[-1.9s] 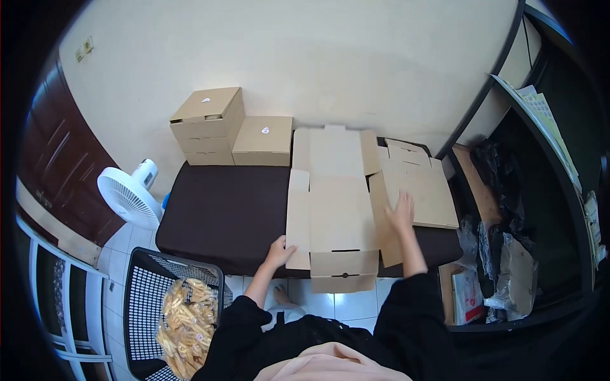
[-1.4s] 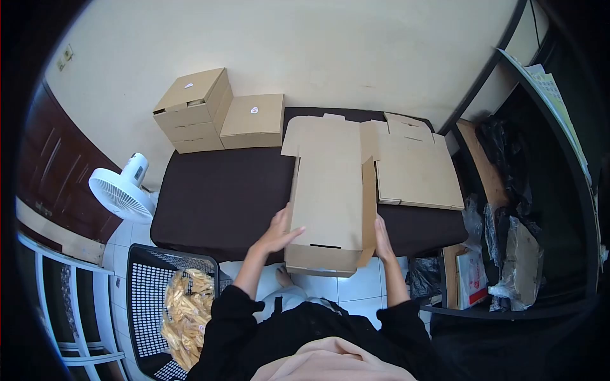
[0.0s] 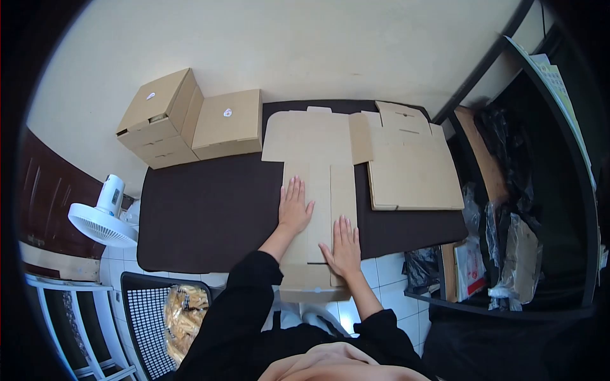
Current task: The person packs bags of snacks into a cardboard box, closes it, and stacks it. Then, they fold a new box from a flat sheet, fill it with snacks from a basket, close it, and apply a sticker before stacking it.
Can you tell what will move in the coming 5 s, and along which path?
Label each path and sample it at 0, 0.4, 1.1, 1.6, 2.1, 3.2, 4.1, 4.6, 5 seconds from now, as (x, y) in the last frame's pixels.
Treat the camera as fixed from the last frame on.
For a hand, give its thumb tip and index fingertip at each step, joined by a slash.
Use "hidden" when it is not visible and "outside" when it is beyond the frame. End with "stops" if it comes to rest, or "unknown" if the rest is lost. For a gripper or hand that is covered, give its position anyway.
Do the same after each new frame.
left hand: (312, 203)/(300, 180) (302, 255)/(288, 233) (273, 290)/(281, 269) (286, 251)/(262, 231) (305, 246)/(303, 223) (296, 262)/(299, 241) (280, 151)/(261, 158) (281, 151)/(255, 153) (324, 166)/(305, 145)
right hand: (320, 244)/(338, 220) (343, 251)/(353, 232) (365, 285)/(369, 267) (357, 267)/(377, 252) (322, 245)/(333, 223) (333, 263)/(329, 232) (367, 155)/(380, 146) (319, 167)/(337, 147) (322, 167)/(337, 146)

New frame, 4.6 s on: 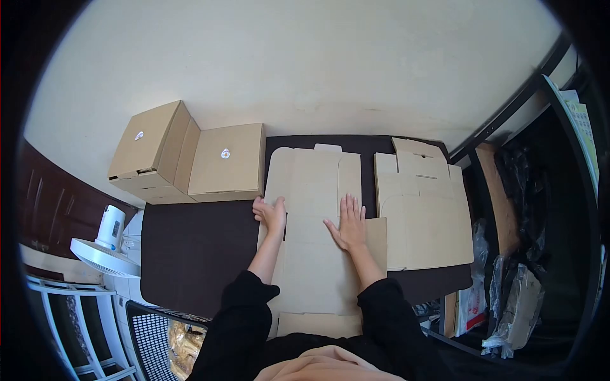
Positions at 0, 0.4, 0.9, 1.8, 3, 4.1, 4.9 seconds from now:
brown folding cardboard box: (322, 243) (326, 239) (322, 254) (318, 276) (318, 281) (319, 284) (319, 279)
left hand: (284, 200)/(256, 199) (330, 220)/(310, 194) (267, 245)/(241, 225) (287, 357)/(286, 351) (257, 324)/(260, 319) (277, 333)/(294, 320) (284, 322)/(283, 308)
right hand: (325, 221)/(346, 197) (329, 220)/(347, 196) (372, 256)/(390, 238) (374, 332)/(375, 320) (369, 327)/(370, 323) (361, 334)/(358, 324) (357, 332)/(360, 310)

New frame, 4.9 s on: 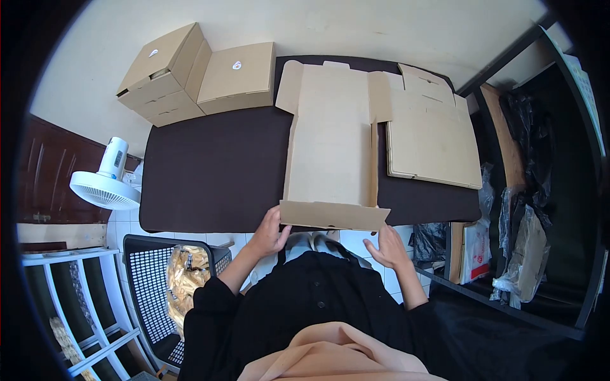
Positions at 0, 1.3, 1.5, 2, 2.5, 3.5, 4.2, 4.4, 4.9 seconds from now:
brown folding cardboard box: (331, 150) (331, 148) (330, 149) (329, 142) (327, 133) (328, 138) stops
clear bag of snack sticks: hidden hidden hidden hidden hidden hidden (188, 306) (166, 279) (239, 161)
clear bag of snack sticks: hidden hidden hidden hidden hidden hidden (188, 310) (168, 297) (187, 241)
left hand: (289, 228)/(289, 207) (310, 223)/(315, 221) (307, 225)/(309, 224) (317, 220)/(318, 219) (321, 220)/(323, 216) (192, 324)/(214, 316) (186, 317)/(191, 306) (174, 307)/(175, 293) (201, 264)/(193, 240)
right hand: (368, 240)/(372, 214) (349, 230)/(340, 223) (349, 232)/(341, 228) (356, 220)/(347, 218) (346, 219)/(339, 215) (208, 293)/(193, 289) (208, 294)/(193, 289) (181, 297)/(173, 281) (252, 172)/(260, 149)

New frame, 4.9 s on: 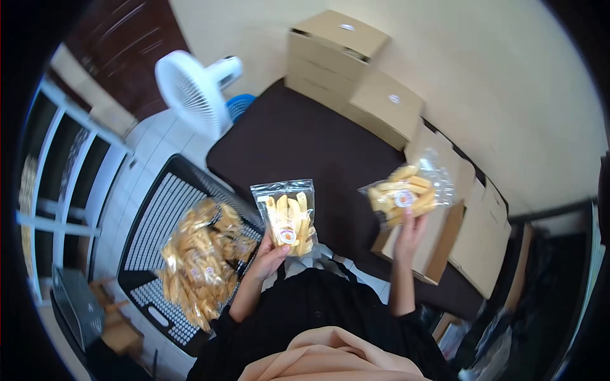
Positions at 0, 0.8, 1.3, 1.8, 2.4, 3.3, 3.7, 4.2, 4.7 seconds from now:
clear bag of snack sticks: (405, 194) (397, 235) stops
clear bag of snack sticks: (288, 218) (351, 216) (411, 245) (421, 207) (415, 208) stops
clear bag of snack sticks: hidden hidden hidden hidden (205, 265) (199, 236) (322, 237) (436, 219) (434, 221)
left hand: (288, 248)/(287, 219) (351, 233)/(346, 215) (402, 253)/(400, 241) (243, 223)/(244, 219) (213, 264)/(214, 274) (204, 251)/(196, 250) (330, 254)/(322, 228) (377, 249)/(373, 220) (224, 238)/(222, 233)
right hand: (406, 208)/(417, 194) (402, 242)/(413, 228) (419, 239)/(417, 218) (433, 207)/(431, 209) (432, 209)/(451, 202) (377, 223)/(384, 208) (337, 272)/(337, 235) (425, 226)/(445, 218) (425, 225)/(450, 217)

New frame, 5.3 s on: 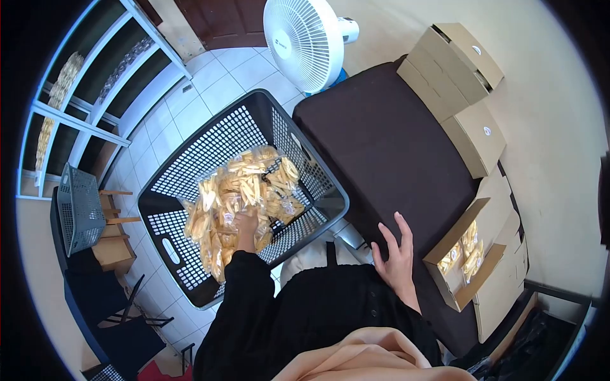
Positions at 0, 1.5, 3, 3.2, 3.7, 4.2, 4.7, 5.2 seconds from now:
clear bag of snack sticks: (243, 198) (477, 269) (456, 280) stops
left hand: (255, 208)/(235, 212) (469, 257)/(466, 261) (460, 274)/(485, 243) (492, 220)/(486, 199) (465, 191)/(463, 188) (254, 219)/(252, 215) (246, 179)/(250, 177) (249, 153)/(253, 154)
right hand: (378, 244)/(382, 225) (477, 291)/(485, 274) (482, 268)/(495, 258) (502, 262)/(504, 259) (498, 262)/(504, 260) (433, 240)/(440, 224) (348, 205)/(347, 187) (356, 202)/(356, 186)

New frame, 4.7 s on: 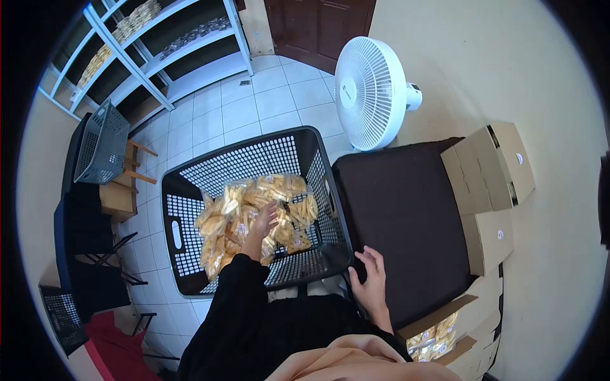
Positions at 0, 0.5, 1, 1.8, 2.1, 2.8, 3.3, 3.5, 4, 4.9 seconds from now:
clear bag of snack sticks: hidden hidden (326, 210) (381, 276) (460, 325) (430, 342) (436, 344) (444, 358) (431, 360) (433, 359)
clear bag of snack sticks: hidden hidden (307, 187) (378, 236) (410, 273) (404, 264) (432, 277) (460, 322) (432, 341) (432, 340)
left hand: (270, 203)/(274, 202) (282, 178)/(284, 180) (285, 217)/(299, 204) (368, 240)/(353, 243) (395, 270)/(403, 243) (403, 272)/(385, 247) (424, 286)/(425, 254) (449, 327)/(467, 299) (418, 355)/(441, 341) (415, 359)/(443, 340)
right hand: (352, 269)/(357, 255) (359, 268)/(365, 254) (375, 274)/(397, 255) (375, 290)/(400, 271) (450, 341)/(466, 330) (444, 332)/(453, 321) (430, 349)/(446, 341) (451, 352)/(465, 343) (424, 367)/(441, 364) (425, 356)/(444, 353)

